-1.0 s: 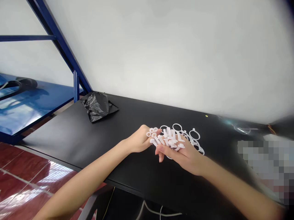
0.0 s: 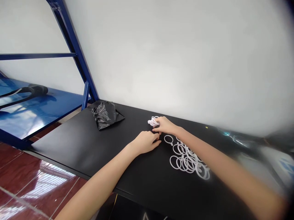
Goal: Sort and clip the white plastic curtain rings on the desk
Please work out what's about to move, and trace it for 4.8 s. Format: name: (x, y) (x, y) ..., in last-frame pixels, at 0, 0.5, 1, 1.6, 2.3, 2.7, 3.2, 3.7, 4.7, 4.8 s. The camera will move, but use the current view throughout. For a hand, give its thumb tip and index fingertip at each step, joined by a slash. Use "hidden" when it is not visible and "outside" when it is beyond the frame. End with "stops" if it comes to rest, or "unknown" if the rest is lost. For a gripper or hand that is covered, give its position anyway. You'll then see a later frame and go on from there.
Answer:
bunch of white curtain rings: hidden hidden hidden hidden (185, 145) (184, 144) (185, 147) (181, 145) stops
left hand: (159, 141)/(156, 141) (157, 137)/(155, 139) (152, 132)/(150, 134) (176, 151)/(175, 139) (165, 142)/(170, 138) (173, 132)/(171, 127) (182, 141)/(184, 138) (185, 148)/(185, 134) (187, 155)/(186, 130) (186, 153)/(189, 134)
right hand: (153, 130)/(158, 127) (152, 130)/(151, 126) (171, 127)/(169, 126) (187, 148)/(179, 143) (189, 146)/(186, 145) (188, 146)/(183, 141) (187, 145)/(183, 144) (186, 144)/(183, 139) (178, 143)/(179, 144) (179, 143)/(179, 143)

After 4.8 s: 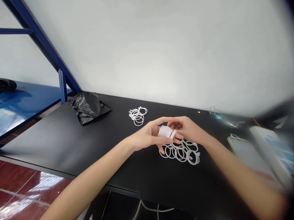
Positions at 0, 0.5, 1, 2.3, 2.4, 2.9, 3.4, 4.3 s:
bunch of white curtain rings: (167, 133) (166, 126) (161, 125) (159, 126) (159, 126) (162, 129) (167, 134) (166, 128)
left hand: (174, 142)/(178, 121) (165, 118)/(180, 124) (159, 112)/(170, 115) (160, 115)/(166, 119) (162, 118)/(167, 118) (168, 123)/(171, 123) (177, 153)/(182, 152) unknown
right hand: (169, 130)/(169, 130) (174, 111)/(162, 130) (166, 128)/(167, 128) (170, 119)/(167, 122) (169, 120)/(167, 123) (168, 119)/(166, 124) (166, 132)/(159, 138) (167, 125)/(159, 128)

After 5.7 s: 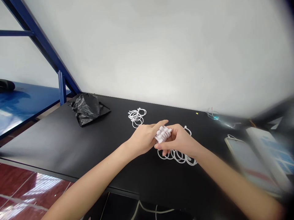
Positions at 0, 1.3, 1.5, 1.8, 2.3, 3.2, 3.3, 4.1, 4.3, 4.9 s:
bunch of white curtain rings: (163, 134) (159, 139) (159, 142) (160, 146) (159, 148) (160, 147) (161, 144) (162, 141) (161, 140) (167, 134)
left hand: (158, 136)/(167, 123) (163, 140)/(168, 135) (160, 138)/(168, 127) (162, 140)/(165, 136) (166, 145)/(168, 138) (165, 142)/(165, 139) (164, 140)/(167, 134) (162, 136)/(153, 143) (162, 135)/(160, 139) (154, 131)/(153, 141)
right hand: (156, 151)/(158, 145) (158, 140)/(155, 158) (161, 137)/(154, 159) (163, 144)/(159, 170) (162, 146)/(160, 174) (163, 146)/(160, 173) (163, 143)/(160, 170) (163, 142)/(155, 165) (157, 147)/(154, 160) (161, 139)/(162, 154)

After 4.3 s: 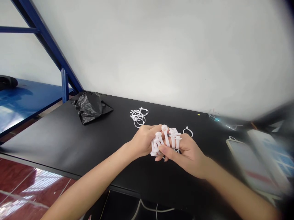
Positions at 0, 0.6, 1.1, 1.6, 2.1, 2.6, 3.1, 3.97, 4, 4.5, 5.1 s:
bunch of white curtain rings: (165, 140) (170, 134) (169, 134) (172, 135) (168, 130) (167, 130) (166, 129) (168, 131) (168, 130) (174, 128) (165, 133)
left hand: (165, 135)/(163, 139) (157, 131)/(156, 141) (160, 130)/(160, 137) (164, 137)/(161, 142) (157, 127)/(166, 126) (159, 130)/(165, 128) (156, 127)/(157, 131) (158, 131)/(154, 135) (158, 130)/(153, 135) (160, 127)/(152, 135) (169, 134)/(169, 126)
right hand: (160, 147)/(157, 160) (165, 139)/(165, 154) (166, 134)/(161, 152) (169, 139)/(164, 156) (165, 134)/(171, 144) (165, 134)/(164, 142) (163, 131)/(164, 142) (159, 135)/(160, 142) (160, 134)/(161, 142) (168, 127)/(171, 144) (153, 144)/(155, 143)

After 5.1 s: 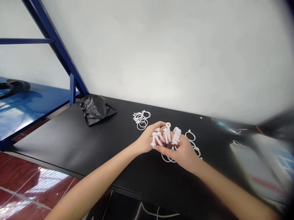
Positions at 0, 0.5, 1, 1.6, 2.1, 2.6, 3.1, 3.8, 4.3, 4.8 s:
bunch of white curtain rings: (166, 136) (174, 129) (179, 133) (180, 127) (172, 131) (179, 129) (169, 113) (145, 115) stops
left hand: (171, 136)/(170, 129) (164, 130)/(161, 136) (166, 131)/(158, 139) (166, 126)/(167, 129) (162, 127)/(164, 130) (163, 129)/(154, 137) (123, 101)/(131, 111) (128, 105)/(131, 110) (162, 129)/(163, 129) (166, 154)/(170, 151)
right hand: (155, 146)/(157, 145) (166, 130)/(165, 143) (173, 133)/(173, 148) (171, 128)/(167, 138) (162, 134)/(161, 141) (172, 128)/(178, 145) (161, 116)/(161, 120) (146, 121)/(145, 119) (187, 132)/(183, 128) (188, 141)/(187, 140)

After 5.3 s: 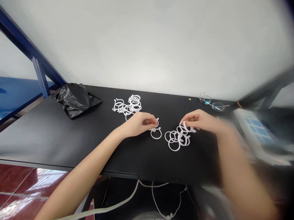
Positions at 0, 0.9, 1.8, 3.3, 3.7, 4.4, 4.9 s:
bunch of white curtain rings: (184, 130) (180, 124) (170, 133) (170, 132) (170, 131) (168, 134) (167, 133)
left hand: (156, 125)/(157, 127) (148, 123)/(149, 124) (151, 128)/(155, 125) (164, 128)/(163, 127) (163, 126)/(160, 122) (163, 129)/(162, 126) (163, 129)/(163, 123)
right hand: (182, 125)/(180, 126) (176, 120)/(183, 120) (167, 129)/(169, 128) (165, 122)/(162, 123) (163, 124)/(162, 123) (161, 129)/(162, 124) (165, 128)/(165, 125)

